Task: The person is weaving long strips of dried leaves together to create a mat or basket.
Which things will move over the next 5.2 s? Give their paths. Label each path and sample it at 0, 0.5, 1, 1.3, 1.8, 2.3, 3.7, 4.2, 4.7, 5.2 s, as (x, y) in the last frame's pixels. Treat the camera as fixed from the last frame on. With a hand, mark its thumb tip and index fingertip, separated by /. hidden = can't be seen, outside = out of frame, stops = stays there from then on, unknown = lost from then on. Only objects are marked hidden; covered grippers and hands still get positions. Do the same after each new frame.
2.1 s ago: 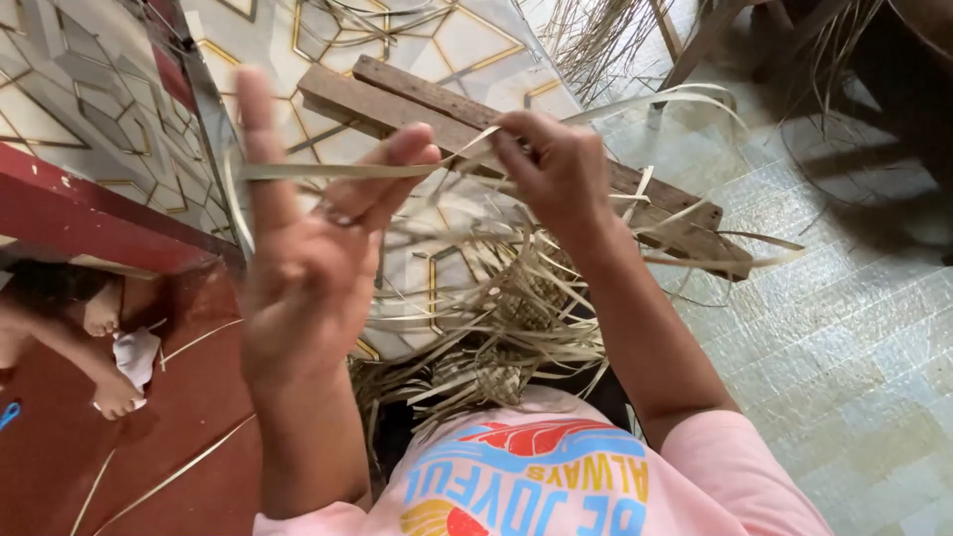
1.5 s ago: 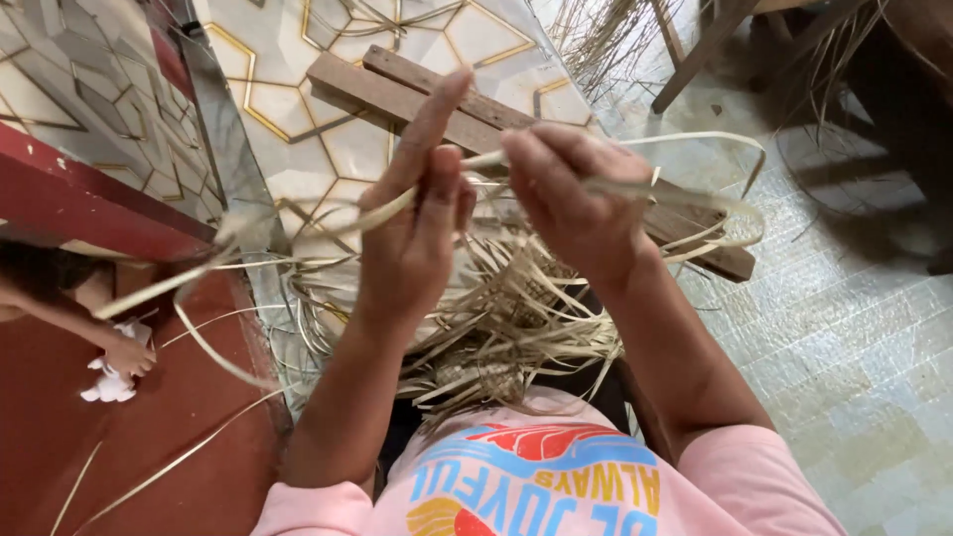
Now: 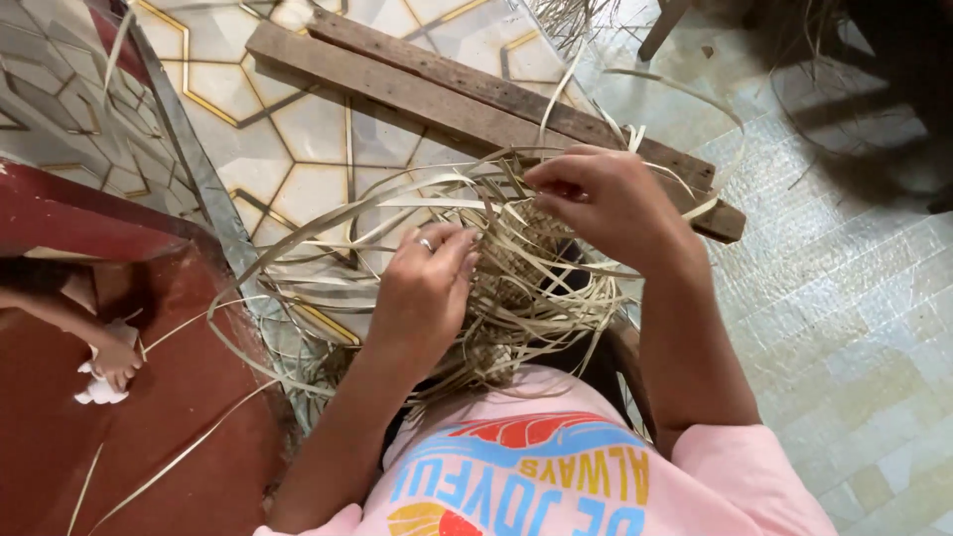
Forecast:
partly woven dried-leaf piece with loose strips: (509, 275) (513, 253) (519, 241) (520, 249) (517, 239) (525, 243) (525, 258) (527, 264) (537, 257) (522, 257)
left hand: (472, 254)/(477, 234) (486, 228)/(479, 246) (480, 209)/(477, 196) (511, 188)/(495, 202) (504, 178)/(472, 182) (513, 193)/(507, 160) (494, 209)/(497, 196) (497, 227)/(496, 217) (514, 209)/(516, 219) (490, 212)/(476, 239)
right hand: (536, 205)/(531, 185) (511, 48)/(534, 9) (517, 87)/(551, 108) (576, 215)/(582, 216) (515, 193)/(508, 175) (516, 196)/(503, 189) (515, 206)/(515, 206) (517, 217)/(516, 216) (516, 213)/(520, 209) (520, 203)/(527, 205)

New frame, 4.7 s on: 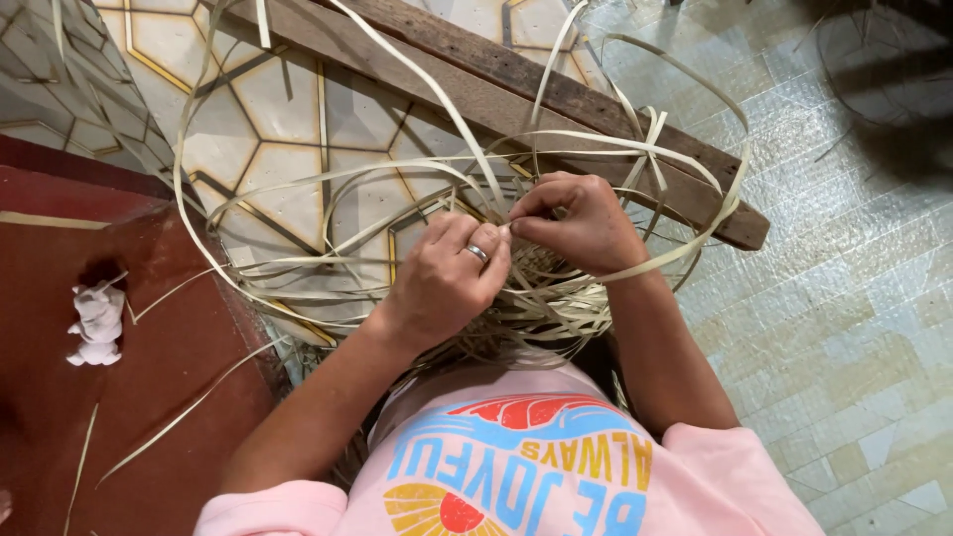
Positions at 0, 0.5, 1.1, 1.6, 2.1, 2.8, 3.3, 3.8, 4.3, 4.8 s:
partly woven dried-leaf piece with loose strips: (529, 283) (512, 279) (520, 278) (497, 285) (497, 280) (506, 284) (508, 291) (494, 291) (490, 293) (505, 293)
left hand: (505, 231)/(506, 243) (474, 238)/(460, 262) (525, 305)/(501, 320) (237, 250)/(405, 202) (404, 282)/(423, 331) (504, 219)/(488, 223) (519, 234)/(501, 243) (508, 218)/(487, 237) (503, 224)/(501, 237) (489, 242)/(490, 245)
right hand: (509, 226)/(513, 221) (514, 210)/(523, 212) (517, 209)/(525, 211) (525, 206)/(531, 213) (523, 208)/(528, 215) (522, 227)/(526, 214) (521, 221)/(533, 234) (505, 241)/(523, 218) (504, 239)/(501, 241) (498, 219)/(498, 219)

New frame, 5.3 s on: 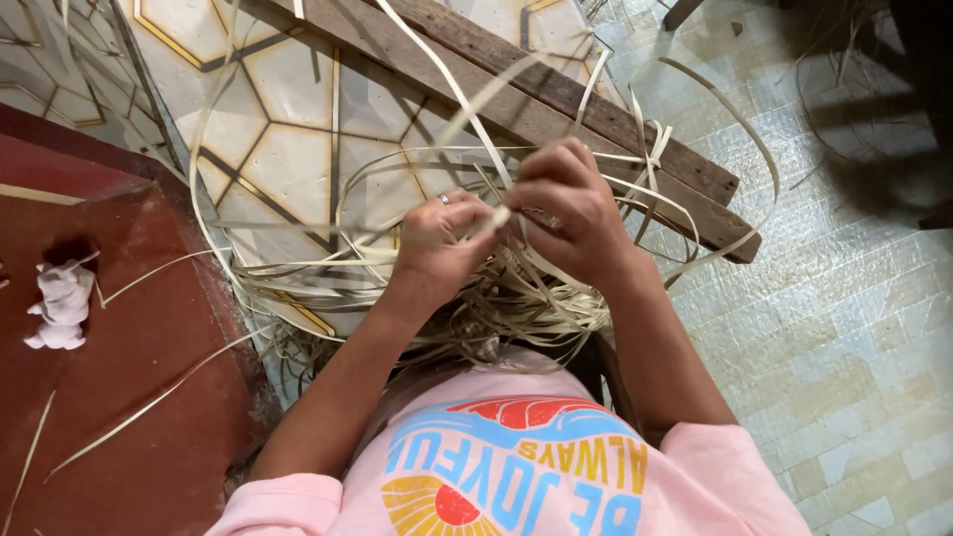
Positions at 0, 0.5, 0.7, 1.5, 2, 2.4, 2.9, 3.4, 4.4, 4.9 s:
partly woven dried-leaf piece with loose strips: (514, 283) (518, 289) (531, 282) (511, 261) (530, 263) (503, 238) (496, 242) (496, 247) (508, 248) (510, 250)
left hand: (508, 221)/(507, 224) (514, 222)/(516, 221) (518, 232)/(523, 234) (506, 197)/(507, 205) (527, 214)/(529, 214) (493, 164)/(493, 152) (469, 149)/(452, 156) (492, 163)/(502, 183) (495, 181)/(480, 173) (495, 174)/(496, 163)
right hand: (502, 214)/(505, 204) (529, 251)/(518, 248) (529, 221)/(520, 222) (823, 156)/outside (578, 84)/(575, 89) (500, 161)/(500, 156) (489, 181)/(489, 169) (484, 190)/(491, 187) (507, 190)/(515, 175) (509, 183)/(511, 180)

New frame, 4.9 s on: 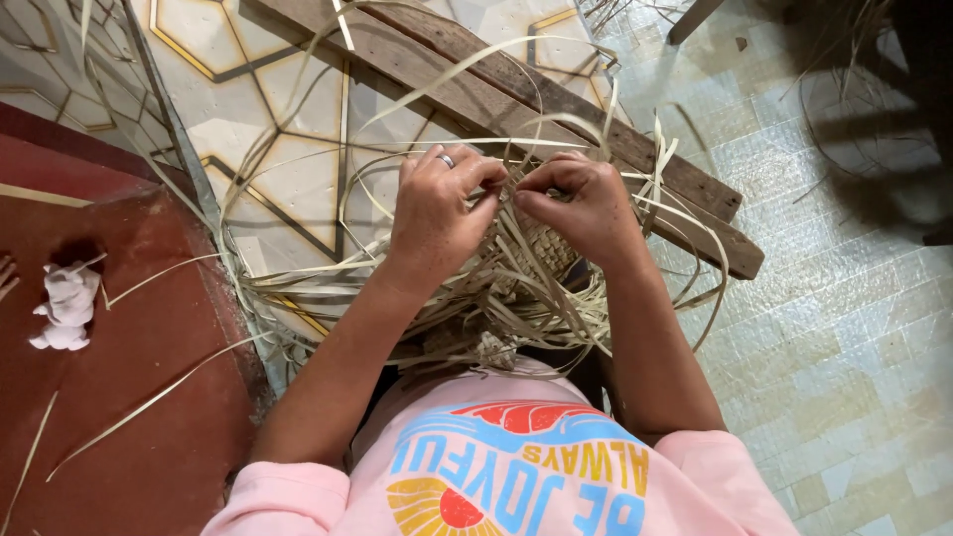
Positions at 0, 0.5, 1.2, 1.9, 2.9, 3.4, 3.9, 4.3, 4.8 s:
left hand: (500, 190)/(501, 180) (501, 191)/(504, 211) (420, 285)/(448, 289) (509, 189)/(511, 203) (496, 189)/(502, 195) (499, 185)/(502, 186) (496, 186)/(501, 185) (495, 183)/(500, 186) (495, 187)/(497, 199)
right hand: (514, 199)/(515, 196) (515, 198)/(520, 204) (527, 179)/(529, 186) (534, 199)/(541, 185) (523, 217)/(526, 211) (521, 238)/(533, 225) (530, 210)/(527, 190) (538, 224)/(531, 212) (548, 263)/(559, 243)

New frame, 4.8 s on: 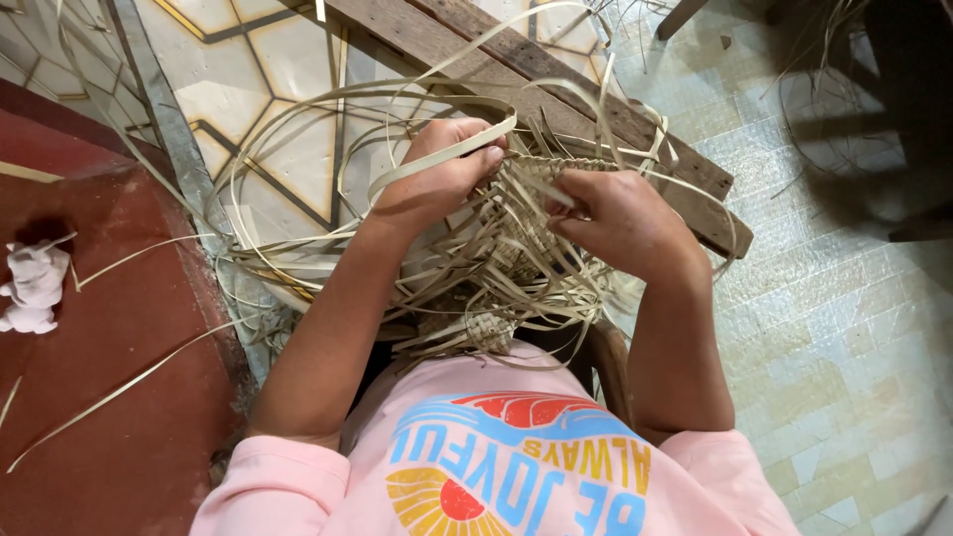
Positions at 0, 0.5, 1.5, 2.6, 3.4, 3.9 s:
partly woven dried-leaf piece with loose strips: (509, 241) (518, 256) (530, 244) (512, 264) (524, 271) (518, 256)
left hand: (501, 154)/(503, 166) (500, 163)/(511, 141) (496, 194)/(508, 182) (503, 210)/(517, 215) (512, 211)/(504, 217) (509, 203)/(500, 209)
right hand: (552, 232)/(563, 213) (506, 174)/(512, 162) (542, 353)/(536, 341) (520, 234)/(554, 240) (516, 210)/(527, 218) (590, 150)/(573, 131)

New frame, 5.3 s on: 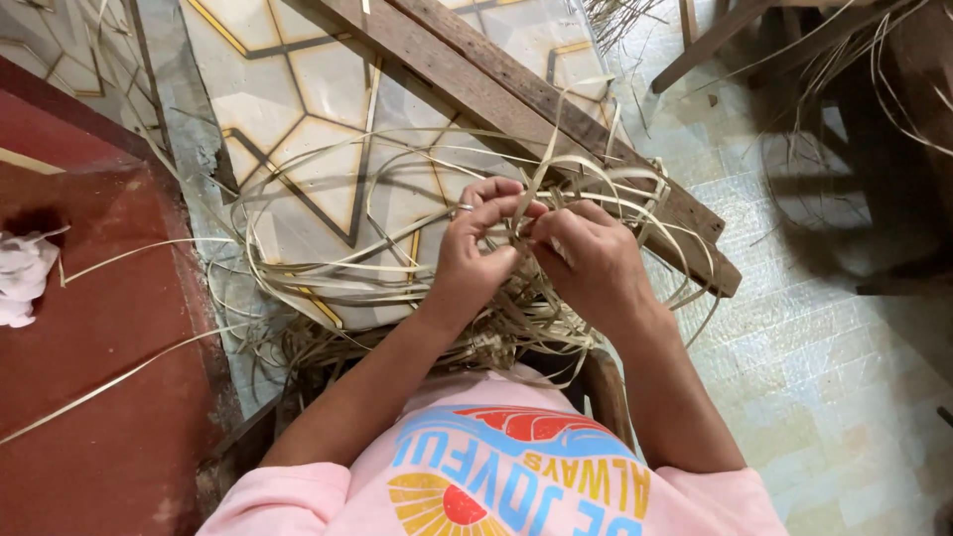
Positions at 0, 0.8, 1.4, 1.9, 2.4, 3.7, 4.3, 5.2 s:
partly woven dried-leaf piece with loose strips: (524, 290) (554, 288) (552, 283) (555, 282) (555, 280) (553, 272) (543, 274) (561, 259)
left hand: (529, 242)/(540, 212) (545, 251)/(524, 220) (538, 218)/(539, 217) (537, 223)/(530, 215) (527, 229)/(519, 252) (546, 213)/(545, 209) (554, 226)/(551, 225) (548, 203)/(542, 207)
right hand: (535, 242)/(537, 237) (574, 217)/(565, 218) (554, 196)/(557, 191) (542, 176)/(542, 109) (501, 196)/(517, 200) (559, 205)/(560, 196) (567, 260)/(553, 251) (619, 283)/(593, 270)

